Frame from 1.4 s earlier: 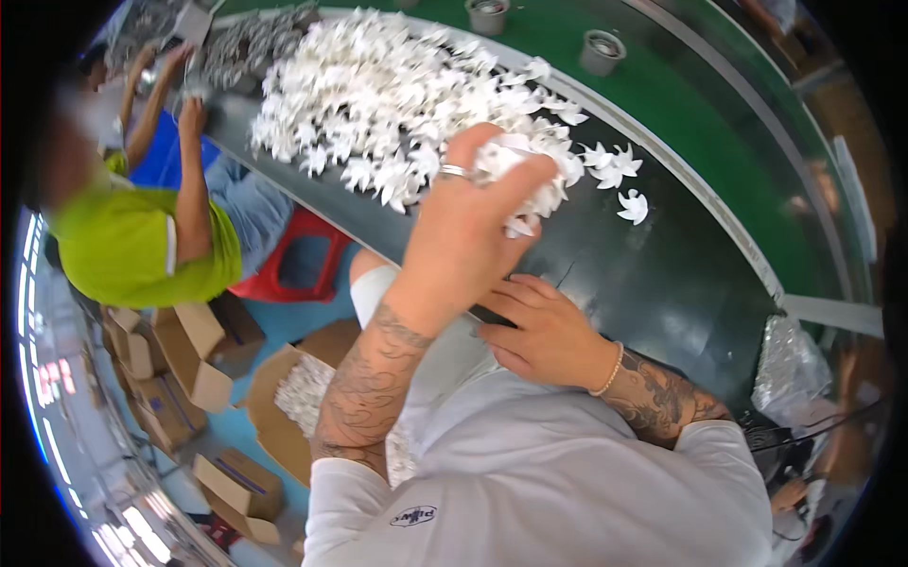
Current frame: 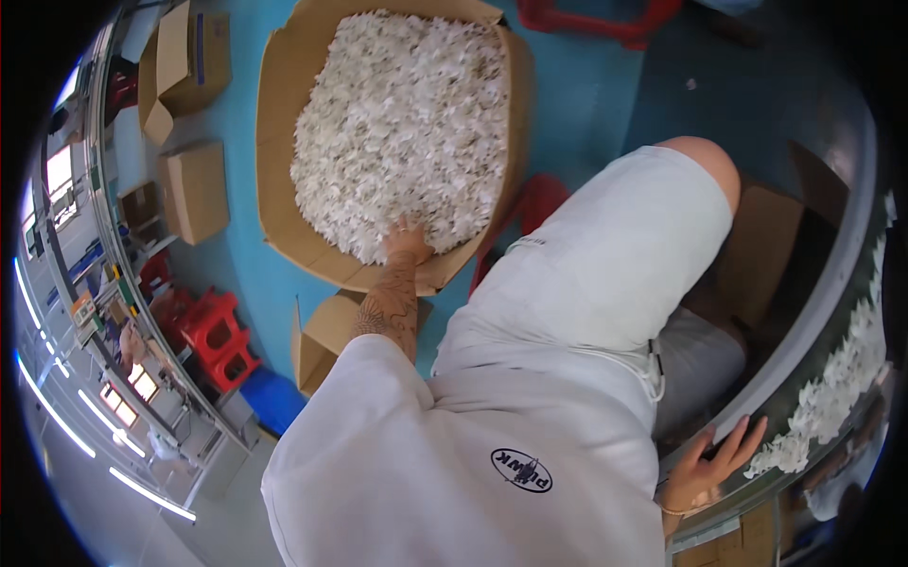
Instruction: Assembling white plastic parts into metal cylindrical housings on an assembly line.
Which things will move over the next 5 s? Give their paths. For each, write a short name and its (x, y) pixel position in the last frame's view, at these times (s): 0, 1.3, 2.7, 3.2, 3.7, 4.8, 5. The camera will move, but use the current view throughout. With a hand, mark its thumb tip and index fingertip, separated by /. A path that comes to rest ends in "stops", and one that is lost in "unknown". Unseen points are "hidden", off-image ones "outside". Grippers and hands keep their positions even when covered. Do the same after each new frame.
left hand: (427, 249)/(421, 221) (392, 247)/(377, 224) (389, 259)/(384, 231) (385, 254)/(383, 228) (393, 254)/(387, 228) (396, 243)/(388, 227) (394, 243)/(385, 228)

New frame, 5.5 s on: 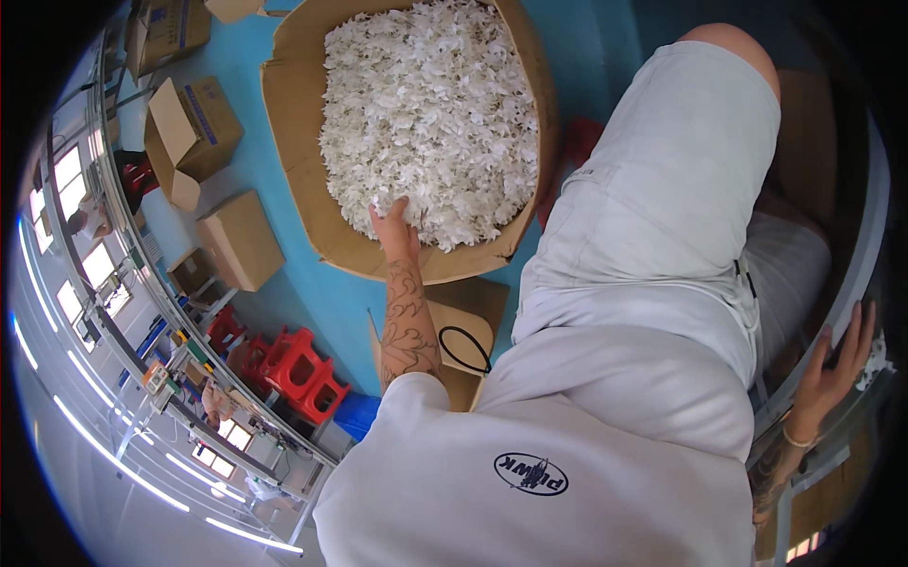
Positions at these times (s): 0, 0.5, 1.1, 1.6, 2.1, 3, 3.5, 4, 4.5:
handful of white plastic impellers: (390, 207) outside hidden hidden hidden hidden hidden hidden hidden
left hand: (407, 201)/(383, 192) (507, 1)/outside unknown
right hand: (841, 328)/(860, 300) (815, 332)/(841, 298) (816, 344)/(836, 325) (839, 352)/(875, 357) unknown

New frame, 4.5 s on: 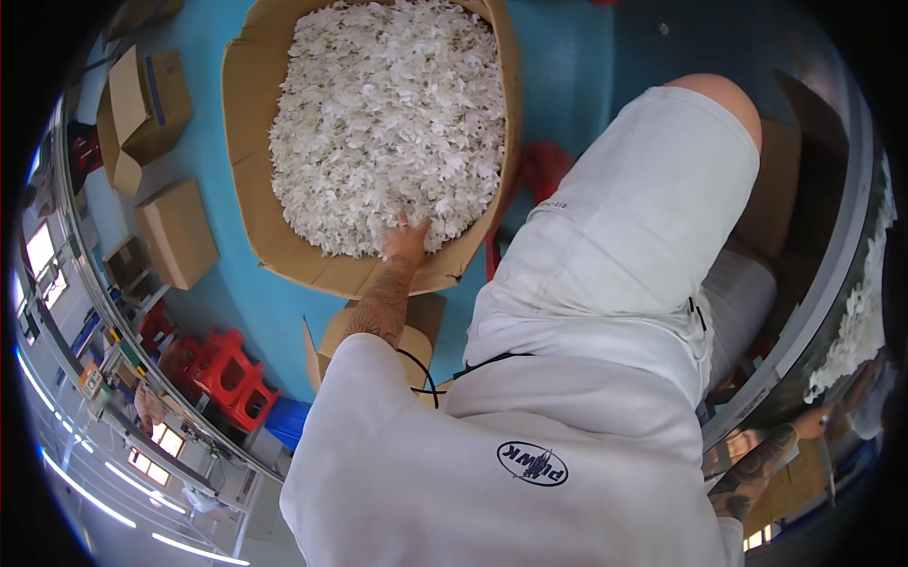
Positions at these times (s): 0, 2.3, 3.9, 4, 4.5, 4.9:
gray cylindrical housing: hidden (810, 389) (827, 435) (826, 436) (830, 454) (827, 454)
white plastic impeller: hidden hidden hidden hidden (873, 304) (868, 370)
left hand: (422, 245)/(428, 223) (555, 26)/outside unknown
right hand: (832, 408)/(824, 413) (814, 390)/(811, 396) (826, 390)/(822, 391) (826, 391)/(821, 391) (829, 397)/(827, 406) (825, 415)/(827, 399)

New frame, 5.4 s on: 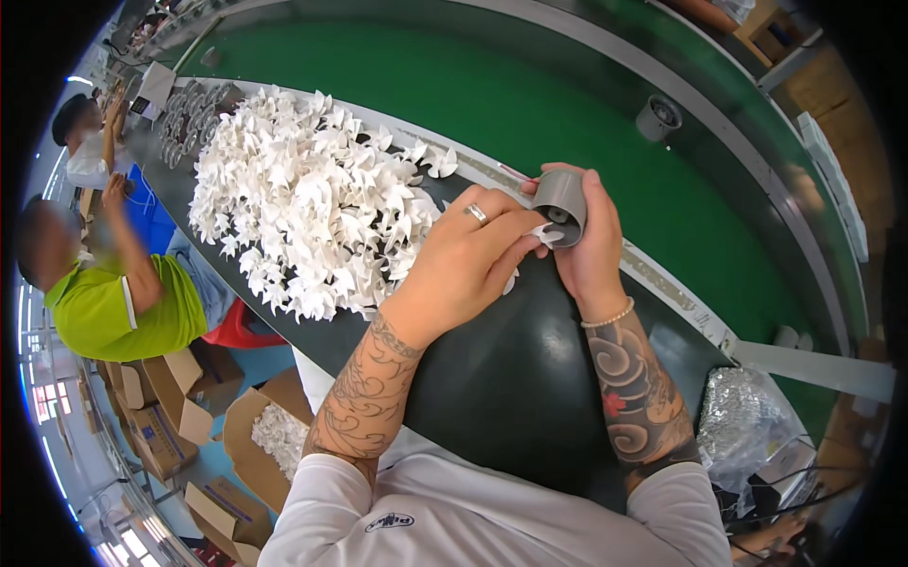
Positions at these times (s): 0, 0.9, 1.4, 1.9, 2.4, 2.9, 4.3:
gray cylindrical housing: (559, 207) (546, 212) (532, 241) (614, 202) stops
gray cylindrical housing: (657, 118) (657, 118) (657, 118) (608, 81) (483, 235) (430, 388) (572, 248)
white plastic impeller: (546, 234) (525, 236) hidden hidden hidden hidden hidden
white plastic impeller: hidden hidden hidden (416, 311) (403, 327) (475, 378) hidden
left hand: (525, 239)/(540, 219) (515, 227)/(503, 219) (547, 260)/(543, 205) (431, 333)/(416, 297) (414, 346)/(401, 332) (464, 379)/(462, 369) (400, 346)/(382, 324)
right hand: (596, 171)/(546, 170) (573, 177)/(526, 185) (558, 180)/(531, 169) (626, 80)/(654, 59) (547, 163)/(513, 176) (493, 317)/(465, 322) (622, 178)/(622, 168)

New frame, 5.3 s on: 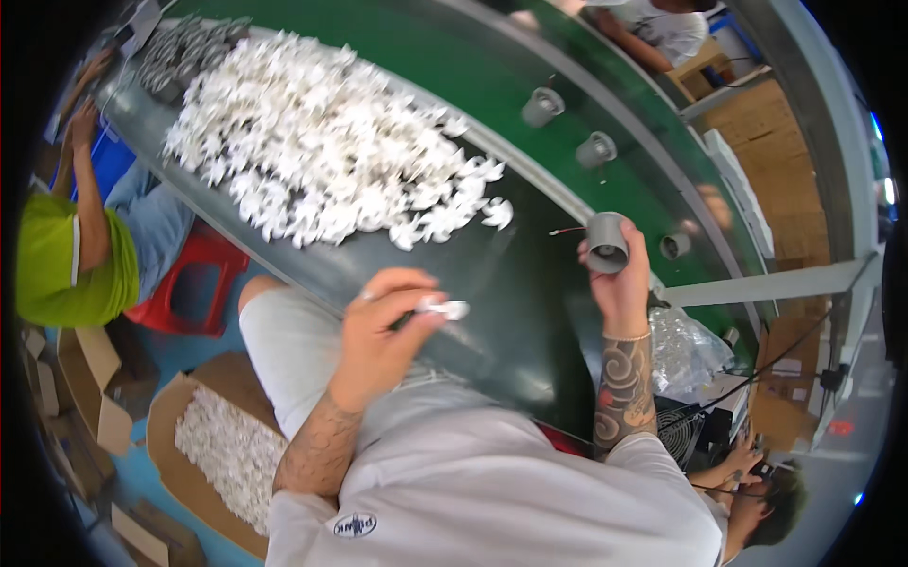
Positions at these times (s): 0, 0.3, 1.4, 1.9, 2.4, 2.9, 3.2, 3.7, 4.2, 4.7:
gray cylindrical housing: (607, 241) (476, 307) (476, 321) (538, 124) stops
gray cylindrical housing: (675, 245) (675, 245) (675, 245) (629, 243) (583, 243) (476, 311) (482, 316) (481, 317) (596, 210) (596, 185)
white plastic impeller: (444, 308) (475, 329) (466, 340) hidden hidden hidden hidden hidden hidden hidden
white plastic impeller: hidden (412, 229) (412, 229) (407, 228) (449, 290) (474, 331) (479, 335) (473, 336) hidden hidden
white plastic impeller: hidden hidden hidden hidden (406, 235) (406, 235) (406, 235) (406, 235) (417, 233) (419, 256)
left hand: (430, 317)/(434, 300) (460, 335)/(465, 320) (463, 325)/(457, 293) (419, 256)/(417, 234) (440, 292)/(446, 281) (461, 333)/(465, 320) (463, 335)/(462, 325) (465, 332)/(446, 324) (423, 264)/(417, 231) (405, 266)/(406, 252)
right hand: (614, 228)/(598, 219) (507, 279)/(465, 271) (502, 284)/(463, 287) (627, 160)/(640, 152) (609, 220)/(589, 216) (503, 281)/(472, 284) (504, 286)/(462, 275) (501, 288)/(466, 272) (596, 205)/(614, 186) (701, 232)/(722, 247)

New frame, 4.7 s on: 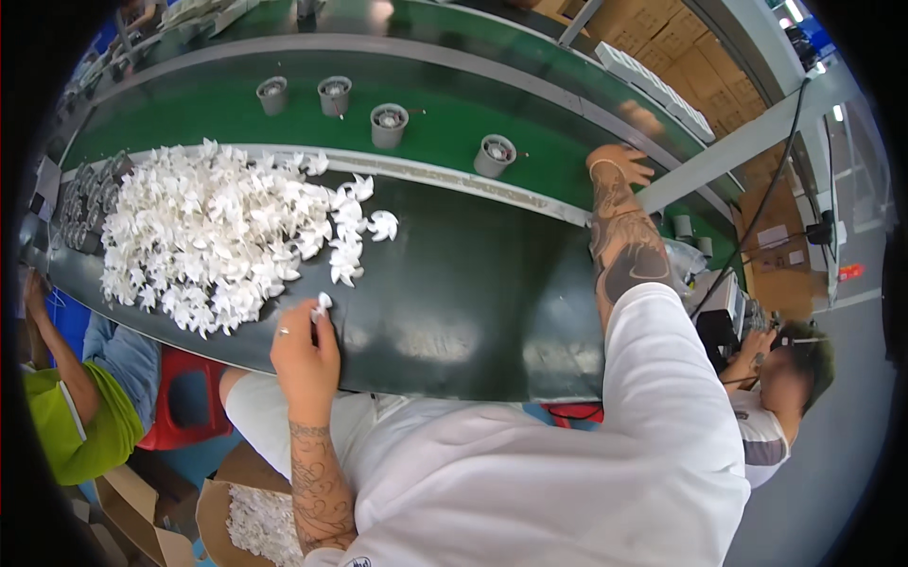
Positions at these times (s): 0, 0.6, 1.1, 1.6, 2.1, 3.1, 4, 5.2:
gray cylindrical housing: hidden hidden hidden (565, 146) (424, 314) (423, 321) (496, 136) (469, 127)
white plastic impeller: (322, 303) (328, 316) (324, 314) (324, 318) (393, 349) (385, 352) hidden hidden
left hand: (319, 316)/(314, 303) (325, 328)/(322, 313) (331, 332)/(326, 322) (331, 326)/(323, 314) (396, 357)/(395, 343) (393, 349)/(365, 356) (391, 349)/(393, 338) (358, 278)/(341, 257)
right hand: (615, 143)/(644, 147) (631, 192)/(645, 186) (614, 177)/(617, 177) (554, 135)/(573, 127) (398, 274)/(380, 304) (384, 293)/(379, 318) (475, 147)/(488, 114) (548, 136)/(560, 124)

